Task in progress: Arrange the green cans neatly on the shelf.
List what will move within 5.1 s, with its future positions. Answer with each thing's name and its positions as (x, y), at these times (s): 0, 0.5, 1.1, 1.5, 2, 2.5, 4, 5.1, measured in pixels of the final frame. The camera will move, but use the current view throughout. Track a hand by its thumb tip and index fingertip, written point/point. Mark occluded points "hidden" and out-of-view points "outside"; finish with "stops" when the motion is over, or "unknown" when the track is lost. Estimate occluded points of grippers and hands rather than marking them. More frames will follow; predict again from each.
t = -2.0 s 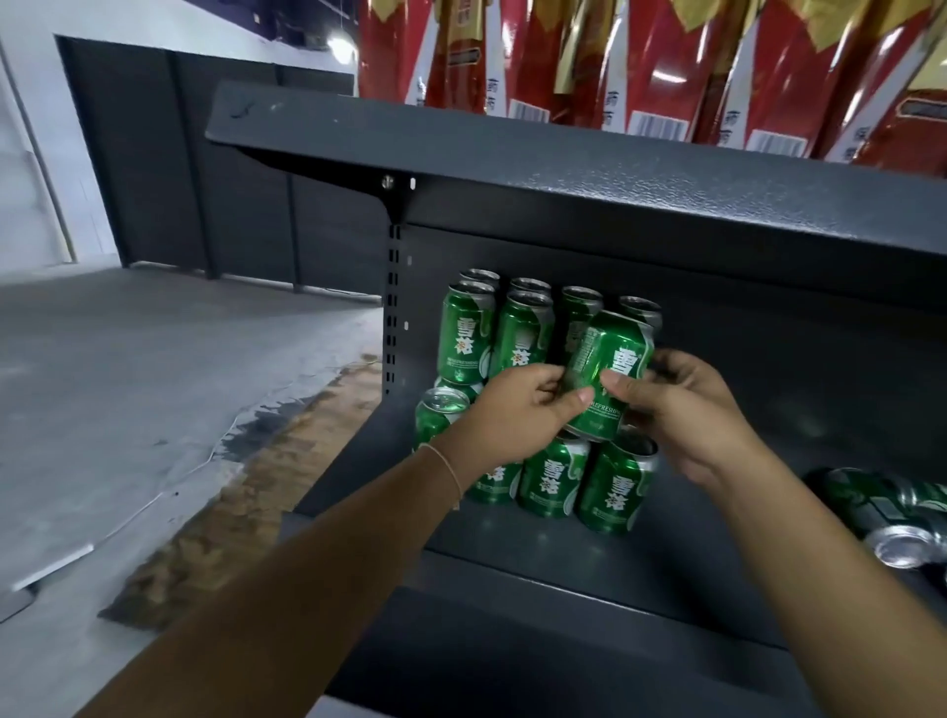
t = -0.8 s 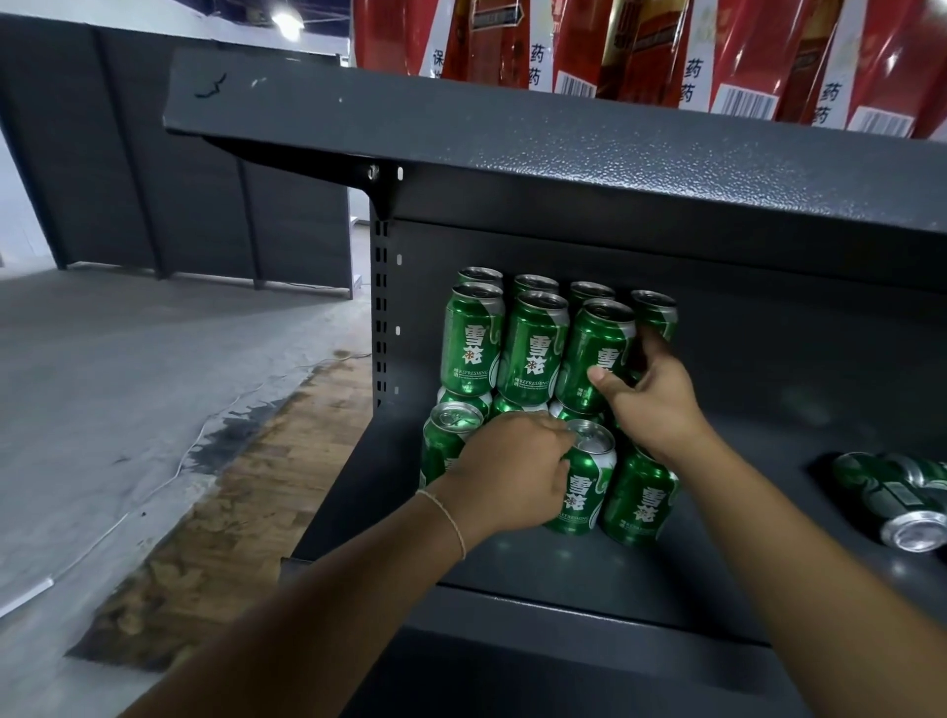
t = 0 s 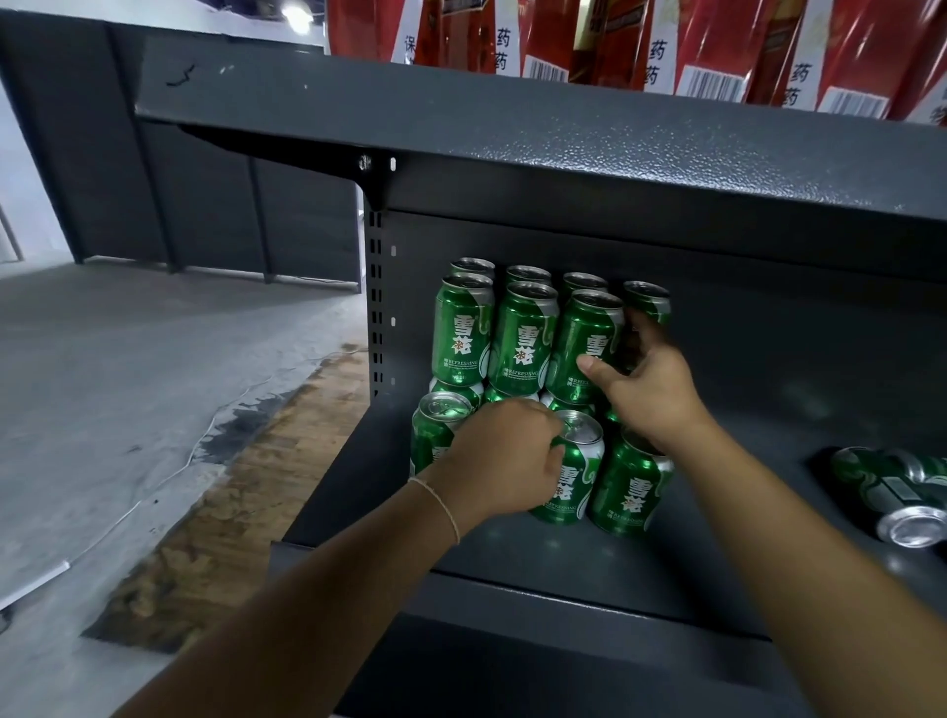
green beer can: (888, 497) (888, 497) (888, 497) (880, 484) (877, 489) (858, 462) (667, 351) (651, 356)
left hand: (558, 441)/(550, 434) (631, 427)/(638, 384) (814, 481)/(812, 419) (844, 517)/(830, 458) (834, 525)/(809, 481) (885, 533)/(857, 499) (650, 459)/(640, 444) (655, 461)/(637, 446)
right hand: (583, 354)/(627, 301) (681, 362)/(694, 337) (882, 468)/(904, 461) (860, 500)/(915, 461) (869, 493)/(907, 499) (879, 493)/(874, 456) (651, 370)/(666, 347) (639, 383)/(649, 356)

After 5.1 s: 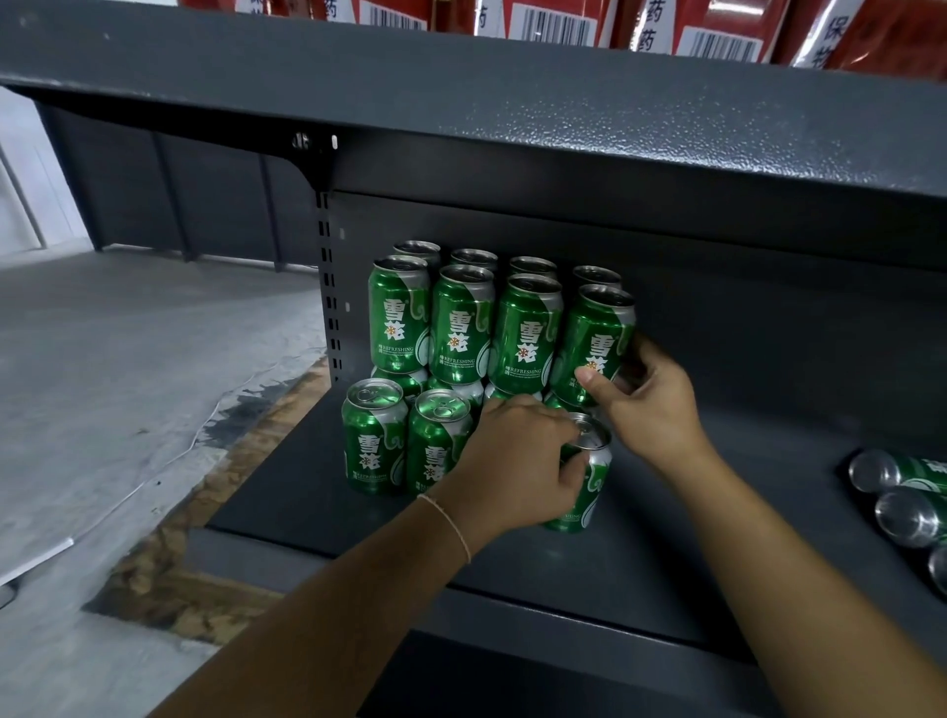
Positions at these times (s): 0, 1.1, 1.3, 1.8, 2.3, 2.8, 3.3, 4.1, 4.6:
green beer can: (938, 567) (938, 567) (938, 567) (935, 559) (916, 554) (872, 531) (772, 464) (633, 357) (540, 352)
left hand: (584, 455)/(574, 439) (738, 459)/(717, 451) (821, 484)/(816, 438) outside (933, 569)/(939, 538) (923, 538)/(901, 516) (883, 500)/(839, 489) (644, 394)/(625, 363) (489, 383)/(460, 319)
right hand: (579, 373)/(593, 345) (792, 438)/(798, 412) (887, 477)/(898, 454) outside outside outside (859, 576)/outside (726, 386)/(685, 354) (491, 359)/(502, 335)

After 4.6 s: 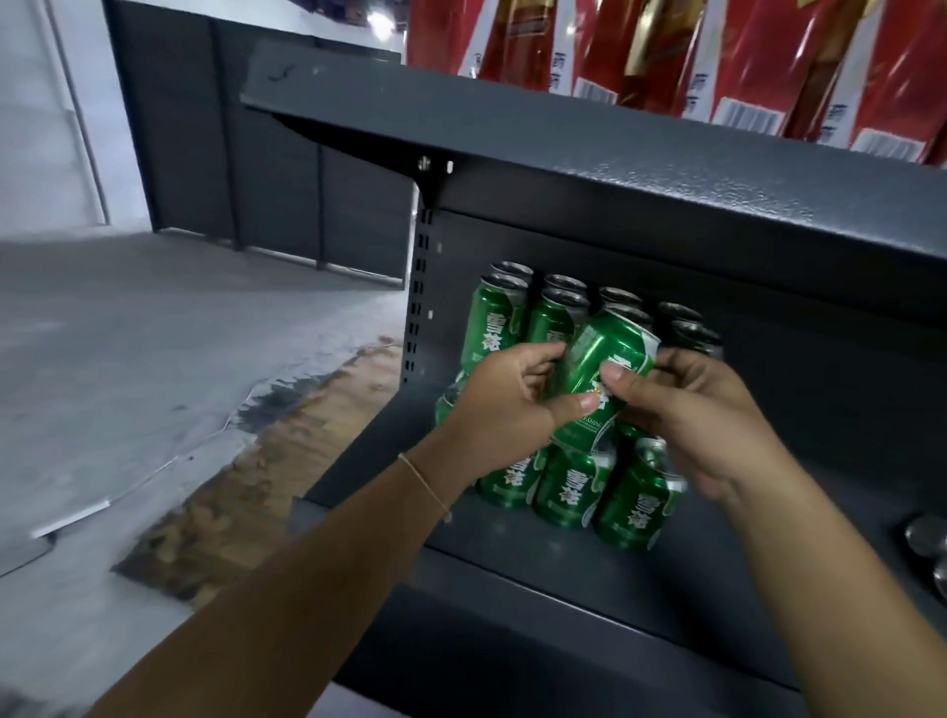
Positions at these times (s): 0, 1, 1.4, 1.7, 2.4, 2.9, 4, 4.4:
green beer can: (601, 378) (472, 348) (469, 346) (469, 346) (477, 348) stops
left hand: (599, 400)/(567, 340) (423, 413)/(447, 382) (427, 415)/(461, 387) (433, 413)/(462, 384) (471, 431)/(463, 401) (468, 426)/(462, 395) (834, 488)/(837, 441) outside
right hand: (606, 379)/(606, 359) (460, 342)/(495, 319) (467, 346)/(494, 318) (464, 350)/(488, 322) (458, 376)/(516, 331) (461, 374)/(517, 329) (890, 491)/(900, 463) outside

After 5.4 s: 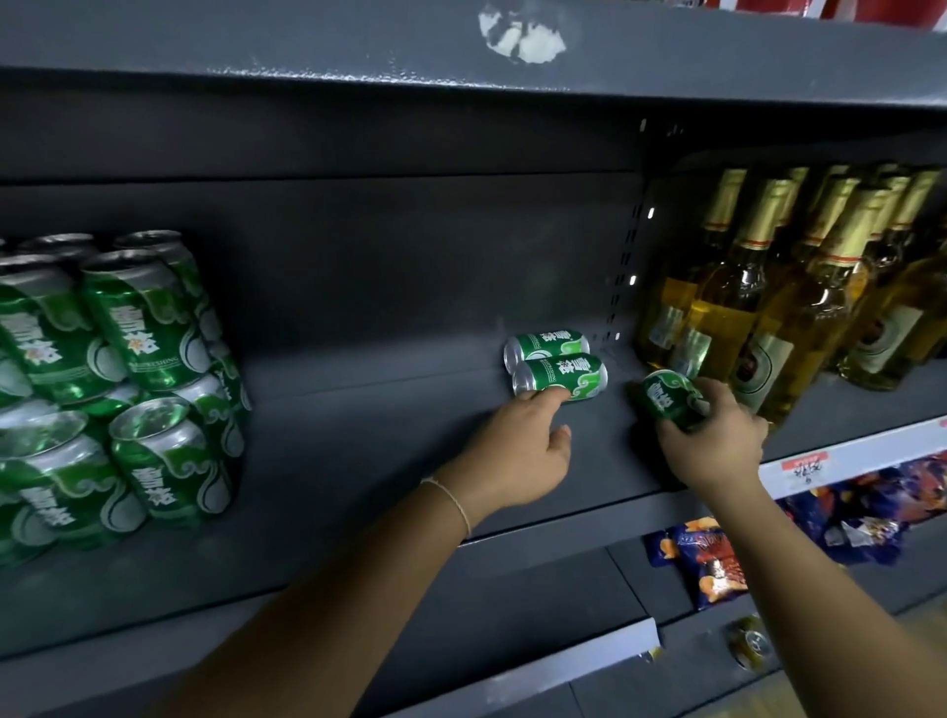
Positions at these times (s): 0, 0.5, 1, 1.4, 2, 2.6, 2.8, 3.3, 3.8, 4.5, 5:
green beer can: (678, 403) (592, 368) (330, 346) (116, 360) outside outside outside outside stops
left hand: (565, 426)/(567, 391) (528, 348)/(528, 381) (320, 312)/(317, 333) (113, 314)/(105, 307) outside outside outside outside outside (201, 408)/(240, 354) (447, 396)/(466, 356)
right hand: (661, 421)/(695, 385) (584, 392)/(627, 344) (325, 399)/(378, 315) (120, 417)/(152, 338) outside outside outside outside outside (316, 343)/(321, 318) (552, 369)/(581, 357)

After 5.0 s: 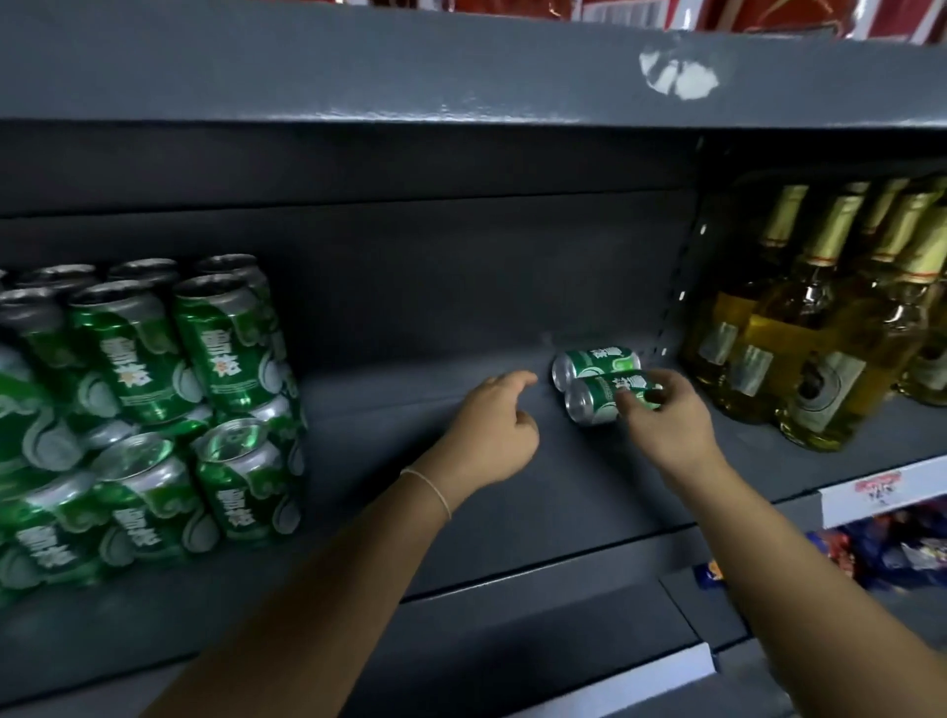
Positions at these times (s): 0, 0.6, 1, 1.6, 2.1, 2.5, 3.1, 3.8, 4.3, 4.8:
green beer can: (610, 397) (611, 397) (601, 399) (507, 375) (358, 354) (182, 366) (103, 389) (95, 394) stops
left hand: (517, 415)/(531, 375) (558, 421)/(565, 385) (551, 424)/(547, 389) (517, 434)/(488, 400) (399, 418)/(365, 389) (231, 436)/(197, 397) (60, 491)/(62, 456) (56, 519)/(91, 473) (53, 511)/(89, 474) (204, 449)/(237, 409)
right hand: (616, 387)/(642, 375) (609, 369)/(629, 396) (593, 383)/(629, 370) (493, 389)/(530, 315) (372, 336)/(383, 311) (155, 407)/(211, 312) (83, 424)/(128, 352) (81, 423)/(108, 359) (82, 428)/(120, 355) (297, 368)/(321, 329)

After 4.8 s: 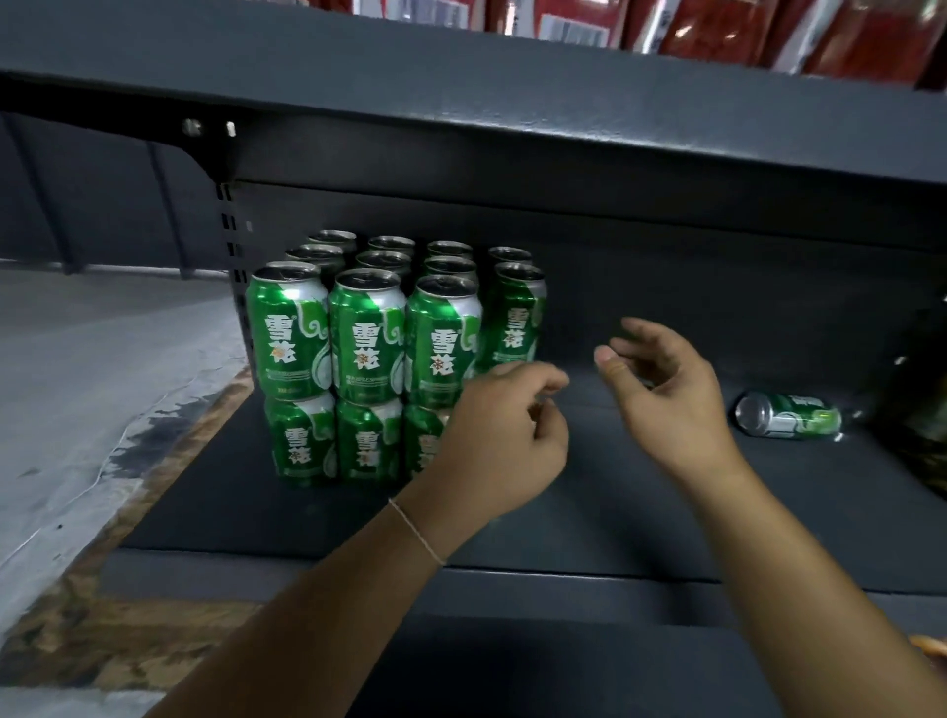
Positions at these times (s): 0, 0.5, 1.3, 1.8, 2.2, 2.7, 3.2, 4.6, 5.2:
green beer can: (787, 416) (787, 416) (781, 413) (769, 396) (735, 385) (682, 371) (615, 364) (525, 348) (521, 348)
left hand: (548, 403)/(565, 378) (730, 410)/(737, 367) (760, 422)/(751, 383) (752, 407)/(735, 379) (757, 396)/(729, 388) (702, 400)/(664, 364) (641, 415)/(599, 363) (511, 451)/(488, 451) (510, 450)/(486, 450)
right hand: (600, 354)/(616, 325) (794, 394)/(808, 388) (763, 408)/(828, 396) (759, 422)/(810, 363) (747, 443)/(800, 321) (733, 355)/(703, 342) (639, 368)/(636, 336) (523, 352)/(534, 319) (516, 354)/(528, 315)

